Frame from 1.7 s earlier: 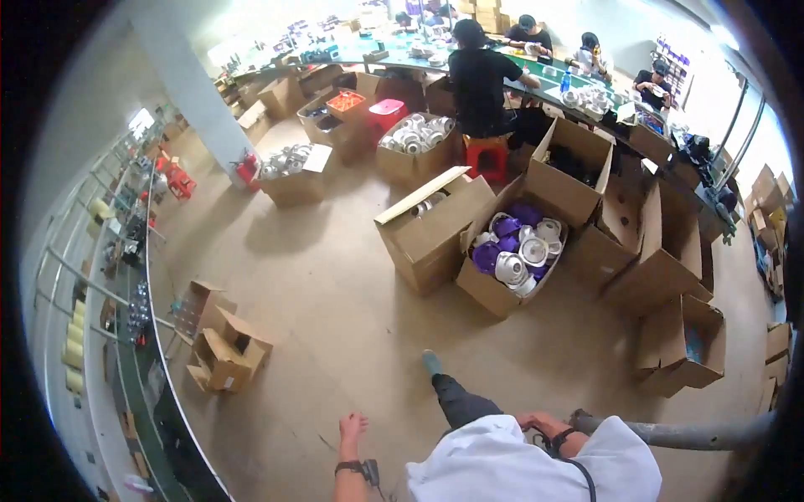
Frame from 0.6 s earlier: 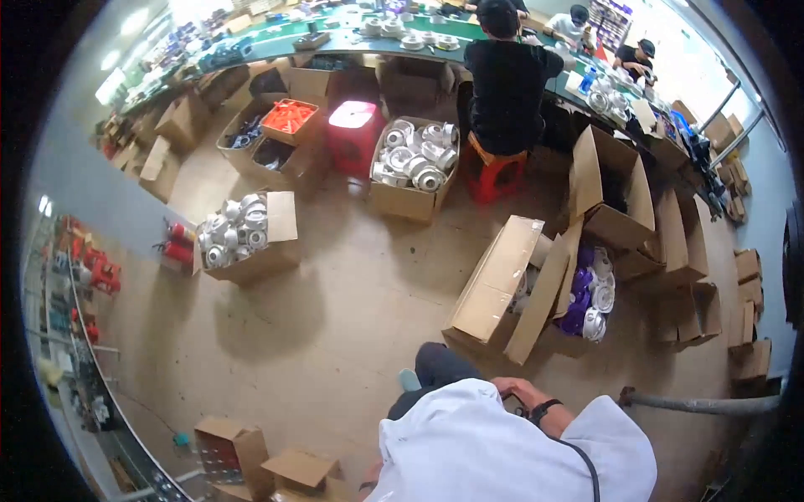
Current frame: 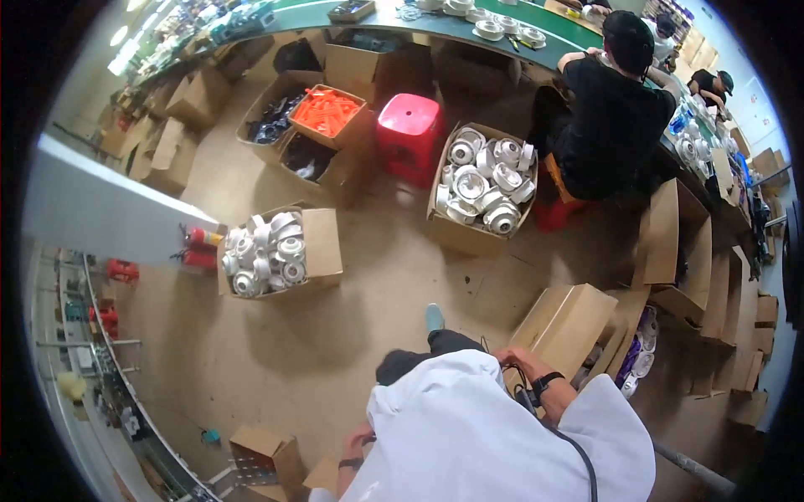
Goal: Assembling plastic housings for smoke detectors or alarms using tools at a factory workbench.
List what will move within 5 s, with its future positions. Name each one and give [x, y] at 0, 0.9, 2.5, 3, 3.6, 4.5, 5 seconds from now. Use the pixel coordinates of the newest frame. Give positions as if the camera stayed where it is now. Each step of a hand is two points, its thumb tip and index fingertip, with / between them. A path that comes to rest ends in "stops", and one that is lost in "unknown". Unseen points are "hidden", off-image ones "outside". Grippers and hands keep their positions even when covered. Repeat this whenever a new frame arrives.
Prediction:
left hand: [365, 429]/[371, 424] [316, 207]/[319, 214] [406, 59]/[406, 63] [426, 49]/[432, 44] [419, 53]/[433, 48] [405, 43]/[409, 50] [361, 53]/[359, 63]
right hand: [497, 364]/[494, 367] [427, 270]/[434, 271] [422, 173]/[419, 183] [421, 119]/[416, 126] [470, 32]/[467, 36] [447, 52]/[445, 57] [434, 68]/[430, 73]

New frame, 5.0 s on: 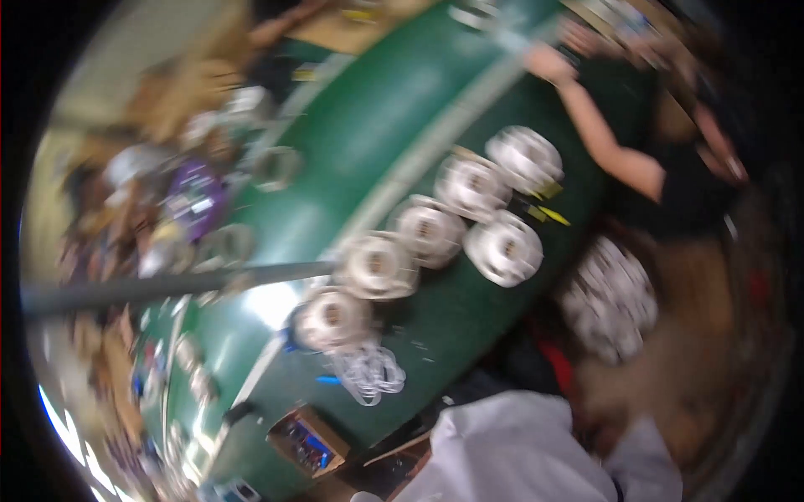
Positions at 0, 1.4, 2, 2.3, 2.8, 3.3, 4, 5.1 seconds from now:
yellow and black pliers: [540, 207] [540, 207] [540, 207] [575, 201] [568, 196] [557, 202] [551, 207] [528, 234]
white round plastic housing: [504, 248] [504, 248] [504, 248] [504, 248] [511, 246] [514, 264] [505, 304] [473, 326]
small round connector with circuit board: [510, 248] [510, 248] [510, 248] [510, 248] [514, 244] [522, 262] [517, 305] [484, 327]
left hand: [455, 461]/[458, 454] [473, 393]/[479, 399] [533, 379]/[524, 366] [496, 282]/[482, 287] [492, 249]/[477, 243] [493, 256]/[482, 252] [492, 297]/[490, 280] [437, 338]/[434, 312]
right hand: [549, 382]/[548, 385] [578, 286]/[575, 292] [543, 208]/[553, 198] [581, 193]/[577, 190] [573, 194]/[569, 182] [561, 198]/[549, 196] [549, 214]/[542, 195] [523, 242]/[532, 217]

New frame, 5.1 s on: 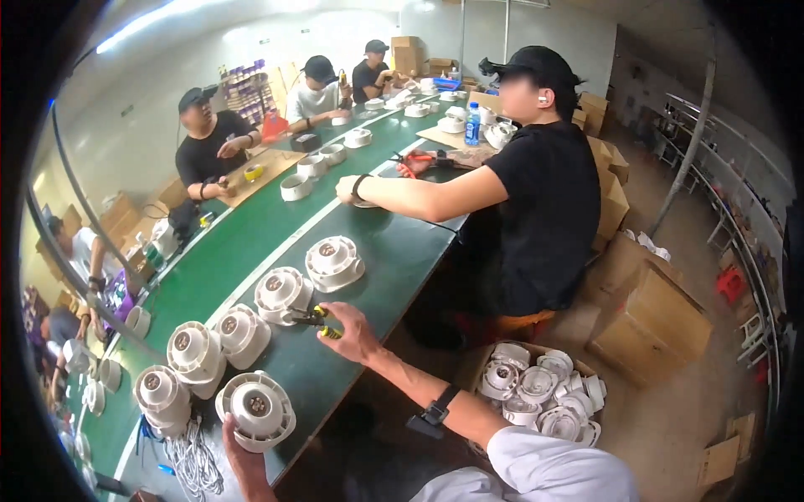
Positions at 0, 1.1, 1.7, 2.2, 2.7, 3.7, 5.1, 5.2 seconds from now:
yellow and black pliers: [317, 319] [279, 360] [264, 362] [265, 362] [266, 362] [283, 381] [252, 411] [269, 408]
white round plastic housing: [256, 409] [230, 412] [226, 410] [236, 404] [223, 420] [231, 410] [219, 422] [235, 417]
small round connector with circuit board: [256, 403] [236, 403] [225, 399] [229, 403] [225, 410] [236, 400] hidden hidden
left hand: [226, 419]/[237, 404] [211, 406]/[211, 402] [192, 414]/[189, 400] [221, 374]/[218, 352] [191, 419]/[197, 409] [210, 393]/[212, 393] [207, 400]/[201, 398] [214, 403]/[201, 401]
right hand: [322, 334]/[324, 304] [287, 373]/[282, 344] [277, 374]/[275, 343] [272, 379]/[268, 345] [277, 377]/[270, 345] [293, 394]/[278, 363] [273, 409]/[265, 389] [280, 409]/[272, 391]

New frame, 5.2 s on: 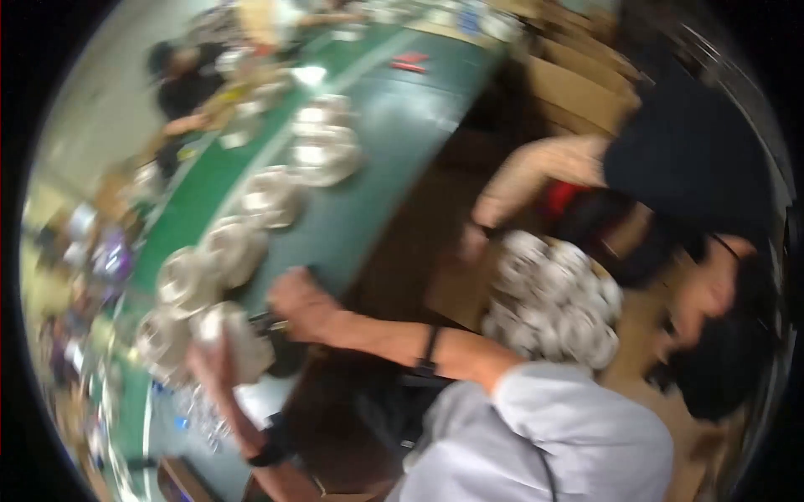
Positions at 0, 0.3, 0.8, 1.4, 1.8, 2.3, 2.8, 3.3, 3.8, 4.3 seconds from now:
yellow and black pliers: [271, 324] [283, 313] [294, 301] [261, 296] [265, 245] [258, 273] [288, 292] [283, 293] [282, 296] [275, 296]
white round plastic housing: [234, 341] [240, 341] [255, 327] [226, 316] [225, 309] [225, 301] [243, 329] [238, 326] stops
left hand: [213, 332]/[201, 333] [230, 317]/[219, 330] [246, 295]/[233, 315] [236, 266]/[227, 261] [297, 219]/[292, 213] [216, 321]/[227, 317] [228, 345]/[250, 338] [223, 340]/[244, 337] [219, 339]/[239, 333] [199, 290]/[216, 310]
right hand: [283, 322]/[271, 303] [299, 307]/[288, 294] [308, 306]/[299, 293] [270, 304]/[265, 275] [239, 281]/[237, 257] [267, 272]/[262, 265] [300, 293]/[291, 281] [295, 297]/[285, 279] [295, 295]/[288, 285] [286, 292]/[282, 283]

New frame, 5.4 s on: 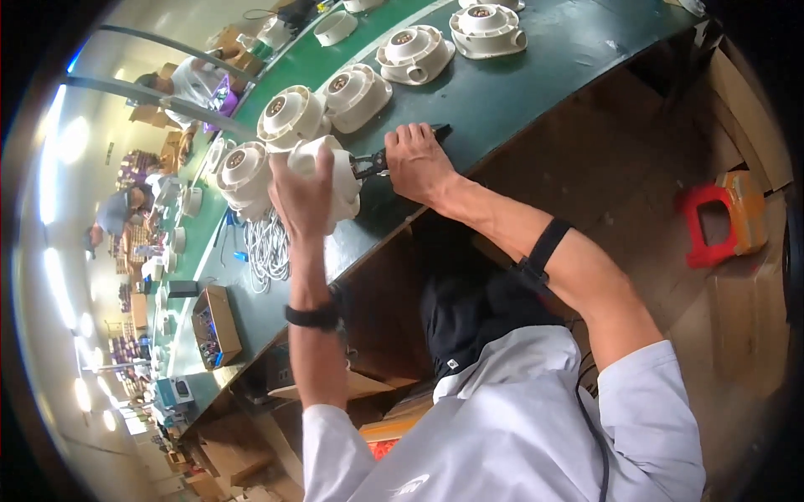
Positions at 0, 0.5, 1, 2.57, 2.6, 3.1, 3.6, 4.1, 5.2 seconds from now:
yellow and black pliers: [382, 161] [378, 164] [378, 163] [392, 203] [392, 198] [400, 189] [406, 194] [452, 163] [420, 157]
white round plastic housing: [329, 182] [323, 179] [329, 186] [339, 206] [340, 206] [344, 198] [350, 203] [355, 191] [344, 176]
small round connector with circuit board: hidden hidden hidden [367, 202] [366, 201] [373, 193] [377, 197] [369, 178] [369, 163]
left hand: [326, 148]/[295, 147] [328, 175]/[298, 178] [308, 135]/[303, 154] [301, 163]/[313, 172] [300, 164]/[311, 173] [305, 153]/[317, 160] [307, 159]/[323, 159] [302, 159]/[324, 159] [291, 164]/[312, 159]
right hand: [397, 156]/[397, 148] [394, 161]/[394, 148] [394, 160]/[396, 143] [415, 215]/[423, 209] [414, 211]/[423, 203] [427, 189]/[428, 169] [438, 176]/[443, 159] [485, 185]/[497, 189] [438, 160]/[432, 134]

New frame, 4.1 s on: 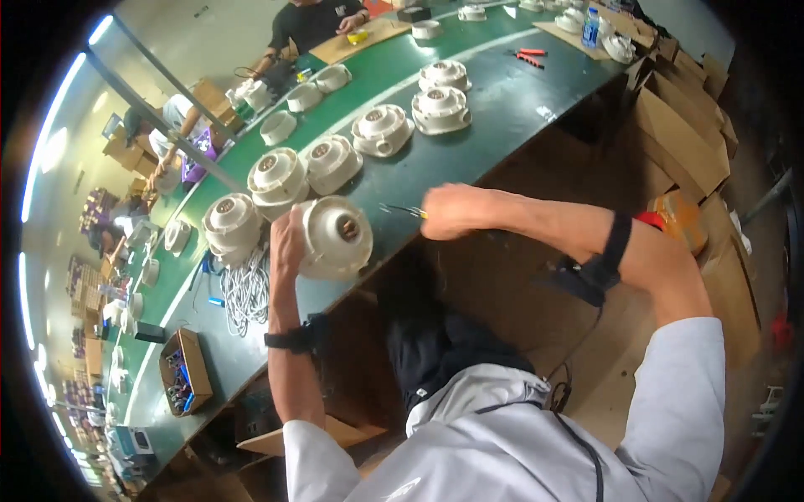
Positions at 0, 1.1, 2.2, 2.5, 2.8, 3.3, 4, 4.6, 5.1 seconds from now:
yellow and black pliers: [416, 212] [388, 211] [381, 212] [386, 209] [389, 201] [413, 175] [360, 215] [426, 156] [429, 148]
white round plastic housing: [334, 237] [329, 223] [337, 235] [344, 232] [347, 226] [320, 237] [331, 238] stops
small round connector with circuit board: [347, 227] [349, 213] [355, 220] [354, 216] [359, 209] [377, 168] [320, 203] [316, 224] [312, 208]
left hand: [295, 205]/[309, 209] [287, 207]/[300, 207] [294, 202]/[306, 211] [299, 207]/[315, 219] [300, 203]/[314, 212] [274, 231]/[294, 231] [315, 217]/[313, 191] [325, 227]/[305, 212] [322, 217]/[306, 207]
right hand: [441, 228]/[450, 231] [402, 213]/[398, 193] [396, 203]/[393, 191] [401, 204]/[398, 188] [407, 210]/[407, 192] [434, 183]/[438, 178] [366, 225]/[364, 222] [420, 166]/[415, 166] [422, 158]/[409, 158]

